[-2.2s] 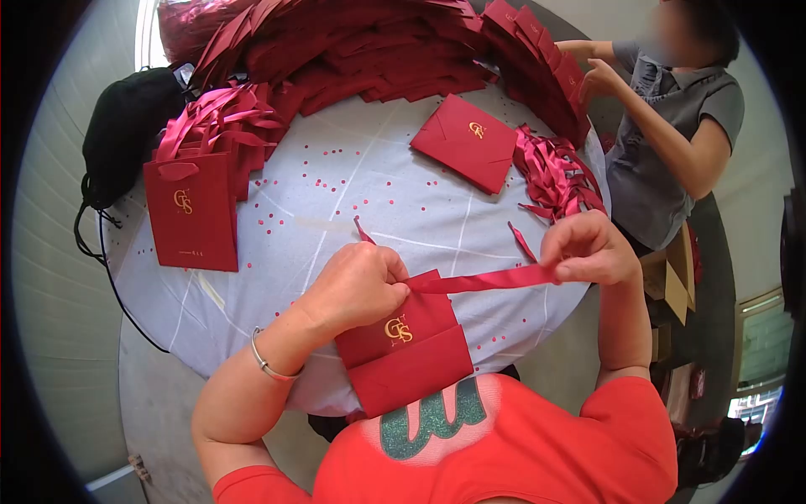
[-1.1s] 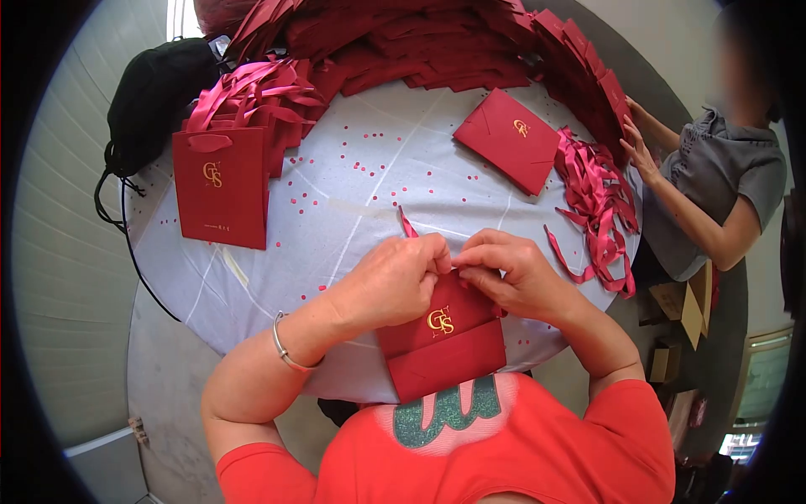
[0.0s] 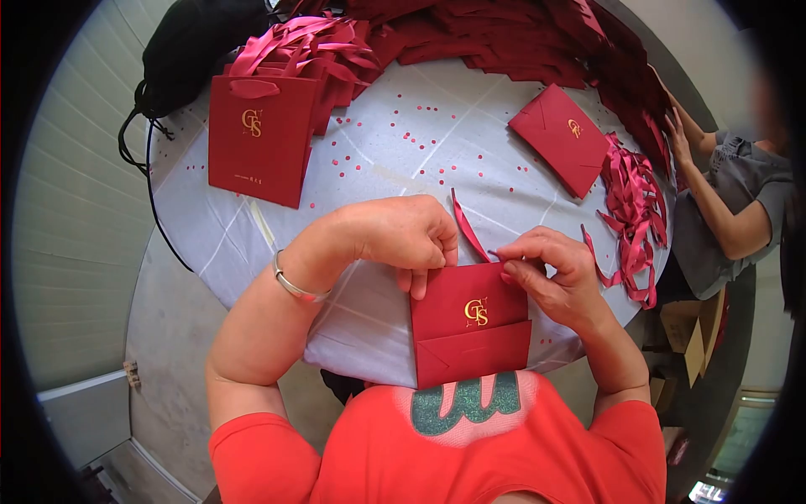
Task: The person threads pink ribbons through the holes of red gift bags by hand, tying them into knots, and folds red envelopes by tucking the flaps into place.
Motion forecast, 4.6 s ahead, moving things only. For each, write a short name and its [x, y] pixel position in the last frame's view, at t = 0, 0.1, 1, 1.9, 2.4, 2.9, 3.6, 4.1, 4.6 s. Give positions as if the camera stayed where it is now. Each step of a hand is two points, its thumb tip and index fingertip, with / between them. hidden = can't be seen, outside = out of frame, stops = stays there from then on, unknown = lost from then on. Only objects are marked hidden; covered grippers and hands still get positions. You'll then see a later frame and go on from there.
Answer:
red gift bag with gold logo: [470, 323] [470, 323] [466, 324] [465, 328] [466, 328] [465, 325] [473, 330] [482, 332] [490, 322]
pink satin ribbon: [486, 255] [485, 258] [479, 251] [481, 253] [482, 253] [481, 252] [493, 260] [466, 284] [505, 327]
left hand: [439, 267]/[447, 274] [435, 267]/[445, 275] [440, 270]/[444, 275] [445, 270]/[445, 278] [447, 270]/[451, 277] [439, 267]/[444, 278] [445, 273]/[447, 280] [448, 284]/[454, 282] [457, 295]/[469, 282]
right hand: [510, 263]/[504, 252] [506, 275]/[500, 265] [466, 293]/[477, 294] [463, 292]/[470, 285] [463, 288]/[473, 285] [466, 296]/[472, 301] [459, 301]/[462, 294] [466, 301]/[477, 280] [528, 253]/[521, 247]

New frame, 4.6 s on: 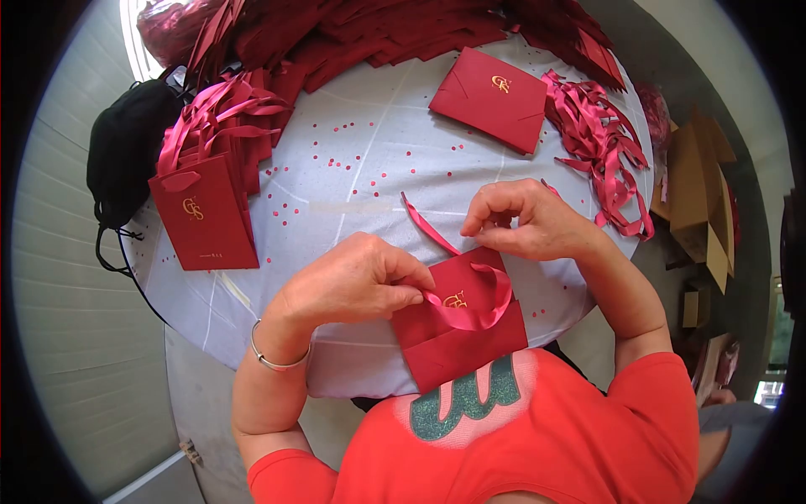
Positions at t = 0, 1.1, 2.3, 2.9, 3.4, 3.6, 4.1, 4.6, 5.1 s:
red gift bag with gold logo: [458, 318] [462, 323] [469, 319] [398, 319] [386, 328] [386, 329] [386, 331] [389, 314] [379, 312]
pink satin ribbon: [476, 318] [459, 324] [440, 266] [412, 269] [411, 277] [409, 275] [409, 279] [405, 278] [402, 281]
left hand: [416, 302]/[427, 284] [404, 297]/[426, 291] [414, 314]/[426, 300] [367, 262]/[378, 250] [362, 259]/[384, 251] [362, 260]/[384, 254] [364, 259]/[386, 254] [437, 364]/[427, 327] [424, 369]/[406, 338]
right hand: [479, 235]/[470, 231] [440, 254]/[424, 249] [416, 197]/[414, 182] [470, 272]/[471, 275] [457, 213]/[445, 186] [456, 214]/[447, 199] [467, 208]/[458, 197] [476, 205]/[462, 196] [479, 206]/[464, 196]

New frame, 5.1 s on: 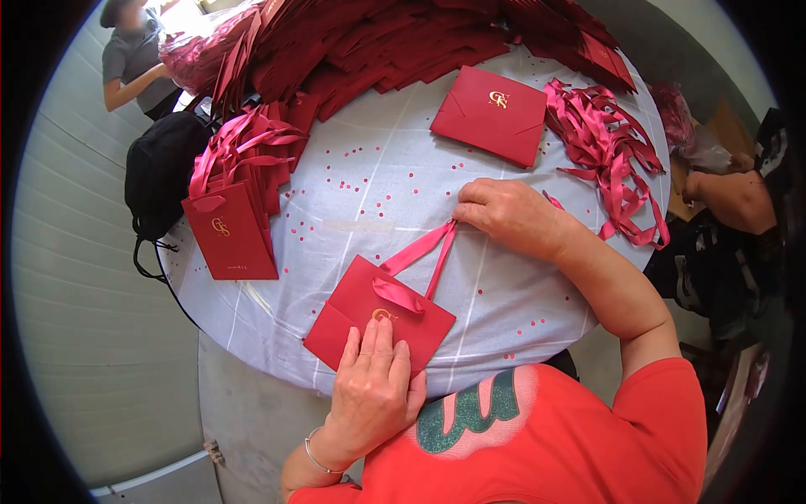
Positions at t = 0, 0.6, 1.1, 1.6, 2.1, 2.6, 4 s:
left hand: [417, 374]/[401, 344] [411, 382]/[388, 363] [412, 366]/[385, 312] [404, 370]/[378, 310] [408, 371]/[376, 305] [405, 369]/[378, 307] [400, 372]/[375, 312]
right hand: [475, 221]/[460, 212] [467, 231]/[461, 221] [466, 239]/[459, 226] [468, 248]/[473, 239] [470, 247]/[463, 237] [474, 243]/[470, 236] [476, 248]/[476, 236]

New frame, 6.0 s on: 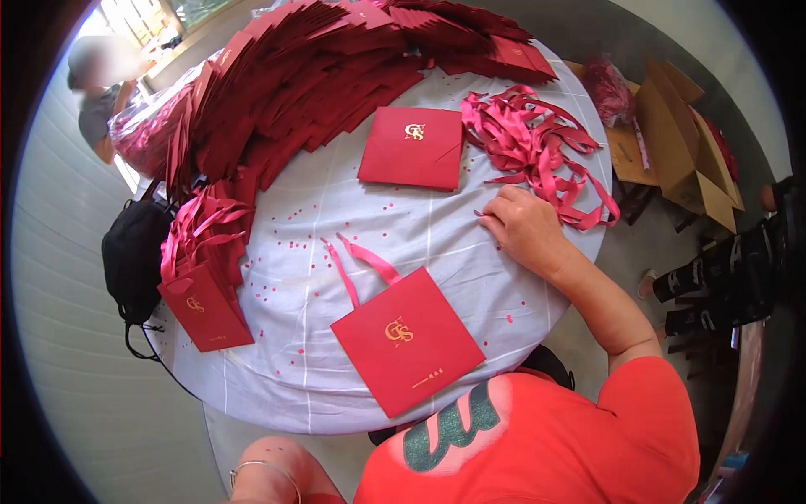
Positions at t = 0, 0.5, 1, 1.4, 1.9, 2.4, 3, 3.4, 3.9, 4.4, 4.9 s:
red gift bag with gold logo: [407, 341] [407, 341] [407, 341] [416, 345] [424, 356] [426, 357] [430, 354] [429, 352] [437, 346] stops
pink satin ribbon: hidden hidden hidden [506, 223] [508, 221] [497, 220] [498, 232] [489, 239] [460, 267] [459, 291] [446, 291]

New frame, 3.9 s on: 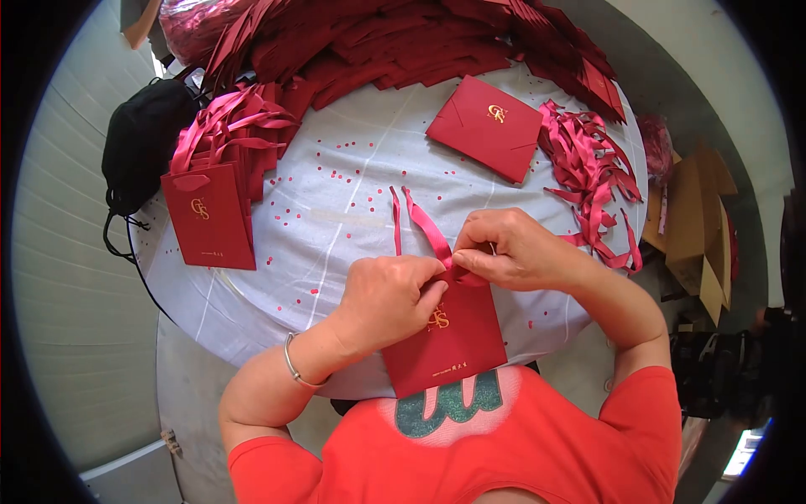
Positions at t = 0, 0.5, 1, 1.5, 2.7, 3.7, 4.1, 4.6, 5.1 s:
pink satin ribbon: [529, 262] [513, 283] [503, 279] [509, 283] [498, 302] [457, 281] [447, 281] [458, 279] [427, 290]
left hand: [440, 284]/[438, 273] [447, 302]/[444, 290] [439, 292]/[435, 284] [440, 291]/[434, 283] [432, 280]/[419, 277] [431, 277]/[415, 279] [406, 280]/[424, 272] [380, 287]/[397, 286] [379, 293]/[389, 293]
right hand: [459, 258]/[464, 255] [452, 281]/[474, 280] [439, 240]/[443, 245] [417, 183]/[424, 189] [600, 332]/[574, 297] [480, 307]/[471, 294] [463, 290]/[460, 281] [472, 285]/[472, 275] [421, 314]/[416, 300]

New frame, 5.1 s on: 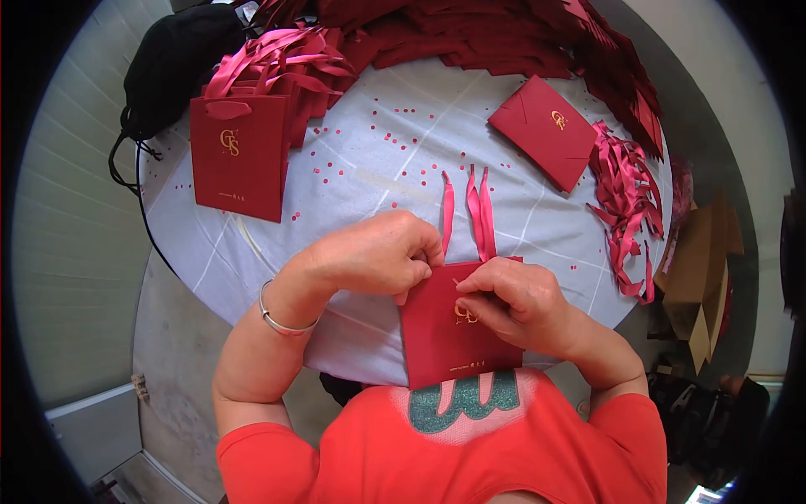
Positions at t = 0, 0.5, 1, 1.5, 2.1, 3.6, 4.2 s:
red gift bag with gold logo: [461, 323] [461, 325] [460, 324] [458, 326] [462, 331] [488, 335] [477, 331]
pink satin ribbon: [479, 280] [475, 283] [474, 283] [468, 280] [499, 298] [477, 326] [459, 298]
left hand: [423, 273]/[431, 275] [429, 275]/[435, 276] [431, 274]/[436, 275] [427, 274]/[435, 275] [427, 292]/[436, 275] [440, 302]/[452, 290] [403, 302]/[410, 285]
right hand: [465, 304]/[467, 289] [472, 295]/[465, 285] [458, 294]/[461, 284] [449, 296]/[453, 289] [464, 261]/[465, 258] [444, 285]/[444, 267] [516, 289]/[498, 284]

